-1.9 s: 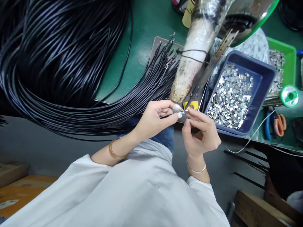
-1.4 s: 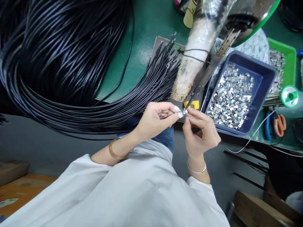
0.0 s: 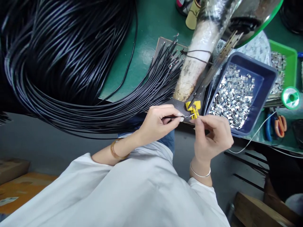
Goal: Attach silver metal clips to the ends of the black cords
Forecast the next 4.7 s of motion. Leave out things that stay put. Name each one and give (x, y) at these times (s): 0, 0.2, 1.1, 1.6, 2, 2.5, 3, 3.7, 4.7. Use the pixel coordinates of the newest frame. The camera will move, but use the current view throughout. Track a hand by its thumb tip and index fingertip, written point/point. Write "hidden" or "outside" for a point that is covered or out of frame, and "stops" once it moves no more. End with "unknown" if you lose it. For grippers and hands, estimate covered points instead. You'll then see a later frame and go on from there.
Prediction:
black cord: (170, 117) (173, 124) (171, 112) stops
left hand: (182, 119)/(183, 120) (182, 122)/(183, 126) (185, 114)/(184, 117) (187, 112)/(186, 114) (186, 114)/(185, 115) (187, 114)/(186, 115) (186, 112)/(182, 113) (186, 112)/(183, 114) (188, 113)/(184, 115)
right hand: (194, 120)/(195, 117) (185, 123)/(186, 121) (188, 120)/(191, 120) (188, 117)/(191, 117) (187, 118)/(191, 120) (188, 118)/(192, 119) (188, 115)/(190, 115) (189, 116)/(191, 115) (188, 115)/(190, 113)

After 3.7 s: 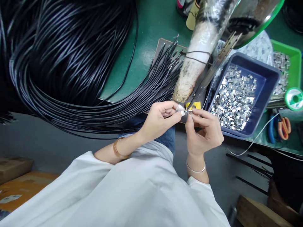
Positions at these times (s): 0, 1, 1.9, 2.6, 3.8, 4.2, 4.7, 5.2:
left hand: (186, 113)/(183, 115) (188, 115)/(184, 116) (183, 115)/(179, 120) stops

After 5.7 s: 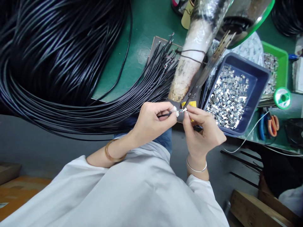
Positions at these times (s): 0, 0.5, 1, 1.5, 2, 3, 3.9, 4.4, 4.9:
black cord: (165, 115) (165, 115) (166, 114) (166, 115) (153, 132) (140, 95) (169, 116) (167, 121) (170, 123)
silver metal clip: hidden hidden hidden hidden hidden (220, 106) (199, 116) (185, 120) (184, 120)
thin silver solder wire: (242, 143) (243, 142) (243, 143) (242, 142) (254, 128) (263, 121) (250, 149) (246, 150) (244, 148)
left hand: (176, 114)/(174, 120) (176, 114)/(174, 120) (176, 113)/(174, 119) (177, 115)/(175, 121) (161, 130)/(161, 128) (146, 108)/(147, 99) (180, 121)/(177, 117) (186, 125)/(181, 126) (180, 125)/(180, 127)
right hand: (185, 115)/(187, 116) (186, 116)/(187, 116) (186, 115)/(188, 115) (185, 116)/(187, 116) (228, 134)/(244, 127) (219, 107)/(223, 108) (202, 121)/(205, 123) (186, 121)/(186, 120) (186, 126)/(183, 123)

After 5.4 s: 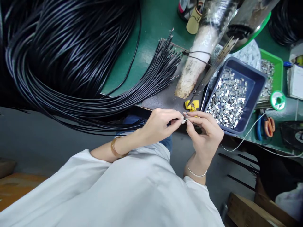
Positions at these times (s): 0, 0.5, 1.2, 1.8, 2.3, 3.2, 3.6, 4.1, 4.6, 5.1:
black cord: (173, 120) (171, 117) (171, 108) stops
silver metal clip: (186, 117) (187, 118) (187, 110) (188, 107) (188, 107) (189, 107) (189, 108) (190, 107) (189, 108) (188, 107)
left hand: (183, 121)/(183, 123) (187, 119)/(182, 124) (187, 109)/(182, 115) (187, 106)/(185, 113) (186, 108)/(184, 113) stops
right hand: (188, 122)/(187, 120) (191, 119)/(190, 118) (187, 117)/(190, 117) (189, 114)/(190, 111) (188, 113)/(190, 113) (188, 115)/(192, 114) (189, 115)/(192, 114) (189, 114)/(192, 114) (189, 115)/(191, 116) (187, 114)/(190, 112)

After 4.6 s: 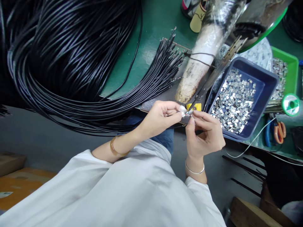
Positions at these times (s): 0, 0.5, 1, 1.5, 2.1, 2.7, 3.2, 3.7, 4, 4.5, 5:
black cord: (171, 112) (171, 111) (170, 110) (172, 119) (170, 118) (170, 115) (170, 118) (172, 125) (170, 119) (171, 113) (171, 114)
silver metal clip: (190, 113) (189, 111) (188, 110) (192, 120) (189, 113) (191, 113) (190, 116) (188, 120) (189, 116) (191, 112) (190, 113)
thin silver solder wire: (248, 147) (248, 147) (248, 145) (247, 148) (246, 147) (247, 145) (247, 148) (244, 150) (260, 131) (247, 148) (250, 148)
left hand: (185, 115)/(183, 119) (186, 114)/(182, 118) (185, 112)/(183, 117) (184, 124)/(186, 124) (183, 118)/(185, 122) (185, 116)/(189, 117) (183, 120)/(188, 121) (180, 125)/(189, 123) (182, 120)/(184, 122) (188, 116)/(189, 117) (186, 117)/(187, 116)
right hand: (190, 120)/(192, 121) (188, 118)/(191, 118) (188, 118)/(190, 118) (194, 118)/(198, 119) (188, 119)/(191, 118) (187, 118)/(190, 119) (184, 122)/(186, 120) (188, 122)/(187, 124) (217, 127)/(231, 124) (190, 119)/(192, 118) (188, 120)/(191, 121)

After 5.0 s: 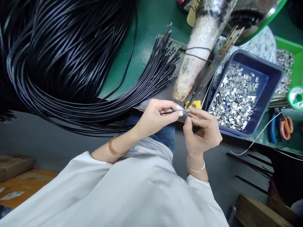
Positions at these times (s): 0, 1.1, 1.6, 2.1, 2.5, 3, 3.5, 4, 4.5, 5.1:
black cord: (168, 112) (151, 134) hidden hidden hidden hidden hidden hidden hidden hidden
black cord: hidden hidden hidden (159, 126) (170, 136) (169, 115) (171, 117) (171, 120) (169, 116) (169, 111)
silver metal clip: hidden hidden hidden hidden hidden (225, 109) (209, 125) (188, 119) (185, 119) (186, 112)
thin silver solder wire: (250, 145) hidden (267, 134) (268, 136) (274, 123) (269, 125) (267, 136) (252, 153) (251, 152) (250, 149)
left hand: (184, 115)/(185, 114) (169, 146)/(173, 139) (142, 124)/(145, 124) (160, 132)/(162, 122) (163, 141)/(175, 131) (181, 118)/(180, 118) (185, 118)/(182, 123) (185, 123)/(186, 123) (186, 121)/(185, 121) (183, 114)/(182, 118)

